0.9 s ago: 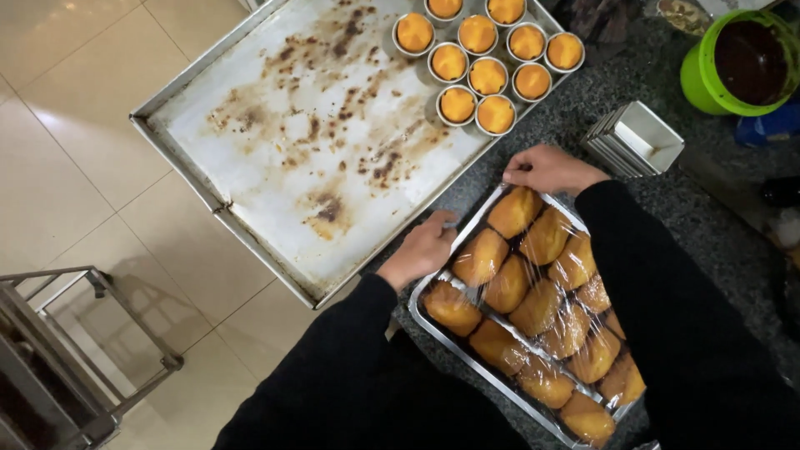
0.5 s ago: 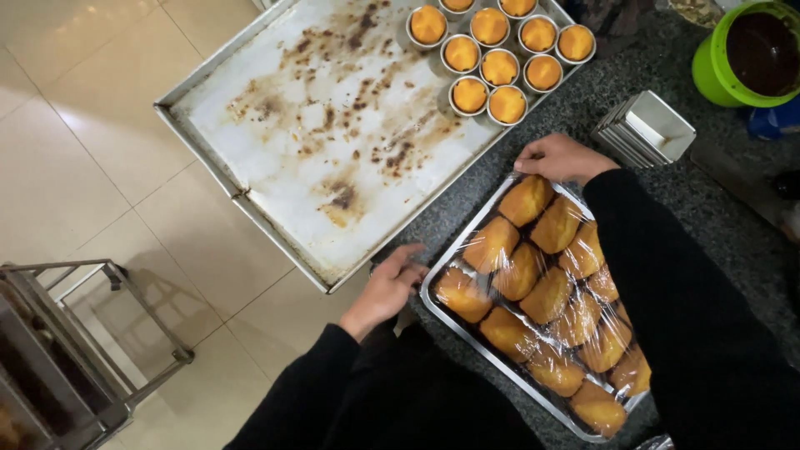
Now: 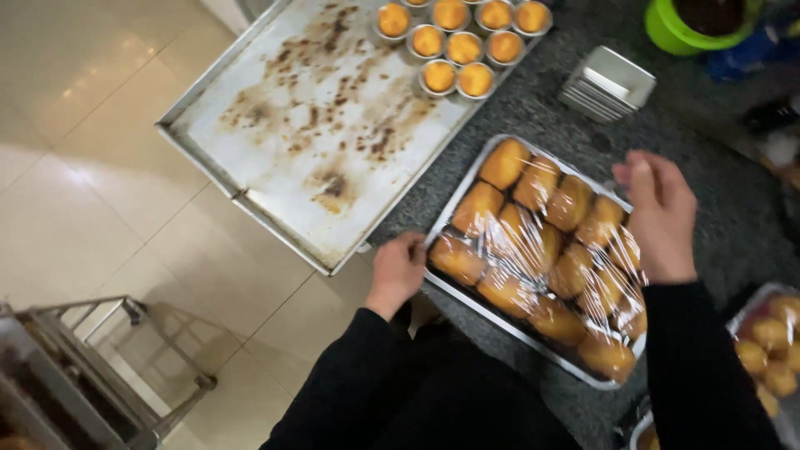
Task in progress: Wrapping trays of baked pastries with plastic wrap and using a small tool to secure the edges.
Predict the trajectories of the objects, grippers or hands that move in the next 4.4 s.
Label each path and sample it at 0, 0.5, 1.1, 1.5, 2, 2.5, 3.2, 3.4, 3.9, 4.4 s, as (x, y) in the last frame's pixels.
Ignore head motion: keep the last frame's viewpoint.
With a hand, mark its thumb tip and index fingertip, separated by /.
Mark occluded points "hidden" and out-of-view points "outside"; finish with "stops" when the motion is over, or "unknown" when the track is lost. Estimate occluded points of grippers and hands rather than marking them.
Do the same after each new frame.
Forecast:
plastic-wrapped tray full of oblong cakes: (545, 256) (551, 256) (538, 260) (531, 263) (527, 263) (533, 269) (535, 271) (536, 271) (529, 262) (539, 266)
left hand: (419, 247)/(426, 240) (406, 244)/(407, 235) (407, 265)/(399, 254) (428, 278)/(427, 271) (465, 327)/(483, 331) (522, 378)/(518, 360) (496, 363)/(487, 342) (476, 342)/(474, 328) (426, 287)/(432, 282) (435, 289)/(441, 289)
right hand: (641, 164)/(627, 158) (672, 372)/(650, 361) (646, 393)/(619, 379) (635, 394)/(607, 381) (625, 400)/(597, 385) (625, 398)/(597, 381) (563, 413)/(544, 398) (579, 412)/(563, 410) (606, 428)/(565, 410) (533, 385)/(530, 367)

